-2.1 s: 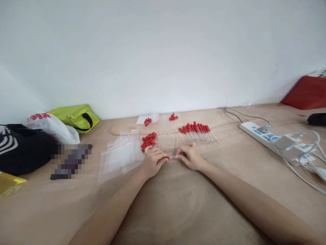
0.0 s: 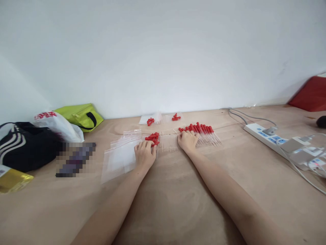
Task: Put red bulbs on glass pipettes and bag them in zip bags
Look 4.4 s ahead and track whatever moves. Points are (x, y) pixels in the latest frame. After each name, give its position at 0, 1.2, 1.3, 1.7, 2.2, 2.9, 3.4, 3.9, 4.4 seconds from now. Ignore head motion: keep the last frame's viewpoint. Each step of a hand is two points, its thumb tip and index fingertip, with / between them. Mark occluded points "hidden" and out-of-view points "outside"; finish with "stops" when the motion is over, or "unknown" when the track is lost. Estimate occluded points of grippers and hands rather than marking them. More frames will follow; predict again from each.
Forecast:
red rubber bulb: (153, 145) (169, 156) (169, 156) (170, 158) (170, 159) (168, 158) (169, 160) (183, 131) (183, 131)
glass pipette: hidden (177, 156) (177, 156) (176, 157) (176, 158) (175, 158) (176, 159) (188, 137) hidden
left hand: (154, 146)/(154, 145) (169, 157)/(171, 156) (169, 157)/(172, 156) (171, 158)/(172, 159) (172, 158)/(171, 160) (171, 158)/(172, 158) (172, 160)/(174, 161) (162, 151)/(160, 141) (151, 147)/(150, 141)
right hand: (180, 135)/(181, 136) (181, 156)/(183, 156) (181, 155)/(183, 156) (179, 157)/(182, 158) (179, 155)/(183, 158) (180, 157)/(181, 158) (179, 158)/(180, 160) (188, 138)/(188, 140) (185, 134)/(187, 135)

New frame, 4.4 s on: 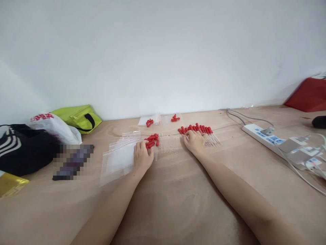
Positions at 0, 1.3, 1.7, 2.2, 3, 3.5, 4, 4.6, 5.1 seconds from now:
red rubber bulb: (149, 146) (166, 156) (164, 152) (168, 156) (170, 161) (169, 162) (168, 158) (186, 132) hidden
glass pipette: hidden (185, 150) (181, 154) (177, 155) (176, 160) (177, 161) (175, 158) (190, 138) hidden
left hand: (151, 148)/(150, 142) (166, 159)/(167, 158) (162, 154)/(167, 150) (169, 157)/(170, 156) (171, 161)/(172, 163) (172, 163)/(172, 164) (171, 159)/(171, 160) (159, 152)/(158, 147) (157, 148)/(154, 146)
right hand: (185, 135)/(187, 136) (187, 151)/(187, 152) (186, 154)/(186, 156) (183, 156)/(179, 157) (181, 158)/(178, 160) (180, 161)/(180, 164) (176, 159)/(176, 160) (191, 134)/(191, 135) (177, 141)/(180, 143)

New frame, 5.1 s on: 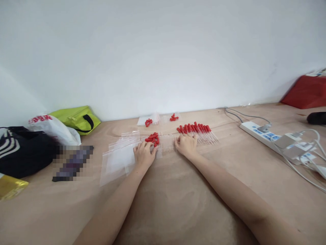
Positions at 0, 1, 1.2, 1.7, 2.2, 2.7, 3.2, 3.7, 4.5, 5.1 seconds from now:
red rubber bulb: (154, 145) (166, 156) (166, 157) (167, 155) (170, 160) (170, 162) (166, 155) (200, 126) hidden hidden
glass pipette: (175, 142) (185, 149) (180, 152) (177, 154) (177, 158) (177, 161) (173, 156) hidden hidden hidden
red rubber bulb: hidden hidden hidden hidden hidden hidden hidden (151, 145) (161, 149) (163, 155)
glass pipette: hidden hidden hidden hidden hidden hidden hidden hidden (172, 142) (181, 140)
left hand: (156, 147)/(154, 146) (162, 159)/(166, 155) (166, 160)/(167, 158) (168, 156)/(169, 156) (172, 160)/(173, 163) (173, 163)/(173, 164) (167, 154)/(169, 153) (152, 148)/(151, 145) (160, 151)/(162, 146) (165, 156)/(164, 155)
right hand: (176, 140)/(179, 142) (188, 152)/(189, 153) (183, 154)/(184, 154) (182, 155)/(179, 156) (181, 157)/(177, 159) (180, 160)/(179, 164) (176, 158)/(173, 158) (201, 131)/(200, 130) (172, 140)/(175, 142) (185, 142)/(186, 142)

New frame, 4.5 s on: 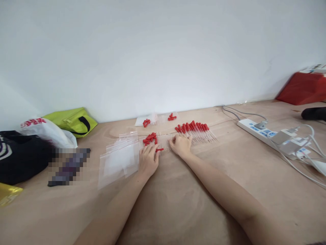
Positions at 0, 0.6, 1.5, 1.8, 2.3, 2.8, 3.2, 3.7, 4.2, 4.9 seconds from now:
red rubber bulb: (160, 150) (161, 155) (167, 157) (167, 159) (168, 160) (167, 161) (166, 159) (177, 132) (176, 130) hidden
glass pipette: (171, 142) (179, 139) (174, 156) (173, 157) (175, 158) (174, 160) (172, 158) (181, 139) hidden hidden
red rubber bulb: hidden hidden hidden hidden hidden hidden hidden hidden (145, 146) (162, 155)
left hand: (158, 151)/(160, 147) (163, 156)/(163, 155) (168, 157)/(169, 158) (169, 158)/(169, 160) (169, 161)/(170, 163) (170, 162)/(170, 164) (168, 159)/(169, 159) (152, 149)/(150, 145) (146, 148)/(147, 147) (164, 156)/(166, 154)
right hand: (170, 140)/(174, 142) (183, 141)/(185, 142) (178, 155)/(178, 157) (178, 155)/(177, 158) (178, 156)/(176, 158) (177, 158)/(176, 162) (174, 158)/(173, 161) (181, 141)/(180, 139) (177, 135)/(177, 135) (172, 140)/(174, 142)

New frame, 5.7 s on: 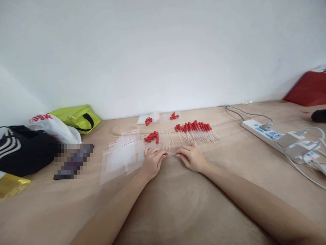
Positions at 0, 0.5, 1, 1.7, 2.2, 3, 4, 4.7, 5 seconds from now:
red rubber bulb: (165, 154) (165, 154) (167, 159) (165, 152) (184, 129) hidden hidden hidden hidden
glass pipette: (173, 154) (173, 154) (173, 158) (172, 154) (187, 135) hidden hidden hidden hidden
red rubber bulb: hidden hidden hidden hidden hidden (151, 151) (166, 153) (168, 159) (167, 160)
glass pipette: hidden hidden hidden hidden (171, 141) (178, 143) (175, 153) (175, 157) (174, 158)
left hand: (163, 155)/(167, 155) (164, 155)/(167, 157) (168, 159)/(168, 162) (164, 152)/(165, 150) (154, 150)/(153, 146) (155, 149)/(152, 148) (166, 154)/(168, 153) (168, 159)/(171, 160) (169, 160)/(170, 162)
right hand: (178, 155)/(176, 155) (178, 155)/(176, 157) (179, 157)/(177, 160) (175, 155)/(174, 156) (187, 133)/(187, 134) (181, 146)/(183, 147) (180, 152)/(181, 154) (180, 155)/(179, 158) (179, 157)/(179, 160)

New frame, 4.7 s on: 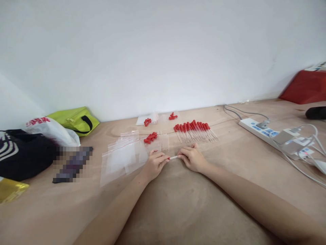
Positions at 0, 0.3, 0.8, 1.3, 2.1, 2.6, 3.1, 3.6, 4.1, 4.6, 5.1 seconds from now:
red rubber bulb: (168, 159) (167, 160) (168, 161) (172, 135) hidden hidden hidden hidden hidden hidden hidden
glass pipette: (175, 157) (174, 158) (174, 160) (179, 141) hidden hidden hidden hidden hidden hidden hidden
red rubber bulb: hidden hidden hidden hidden hidden hidden (153, 148) (165, 153) (164, 156) (166, 159) (166, 159)
glass pipette: hidden hidden hidden hidden (168, 143) (174, 140) (176, 138) (173, 153) (172, 155) (172, 157) (172, 158)
left hand: (168, 159)/(171, 160) (169, 160)/(170, 162) (170, 161)/(171, 163) (160, 149)/(155, 139) (156, 136)/(156, 132) (157, 143)/(158, 137) (157, 143)/(160, 139) (165, 155)/(168, 154) (166, 155)/(167, 156) (167, 159)/(167, 161) (168, 160)/(168, 161)
right hand: (179, 155)/(179, 158) (179, 157)/(179, 160) (176, 158)/(177, 162) (180, 143)/(178, 144) (168, 141)/(172, 142) (178, 143)/(178, 142) (182, 147)/(179, 142) (179, 154)/(176, 153) (178, 155)/(173, 155) (180, 158)/(176, 159) (175, 158)/(174, 161)

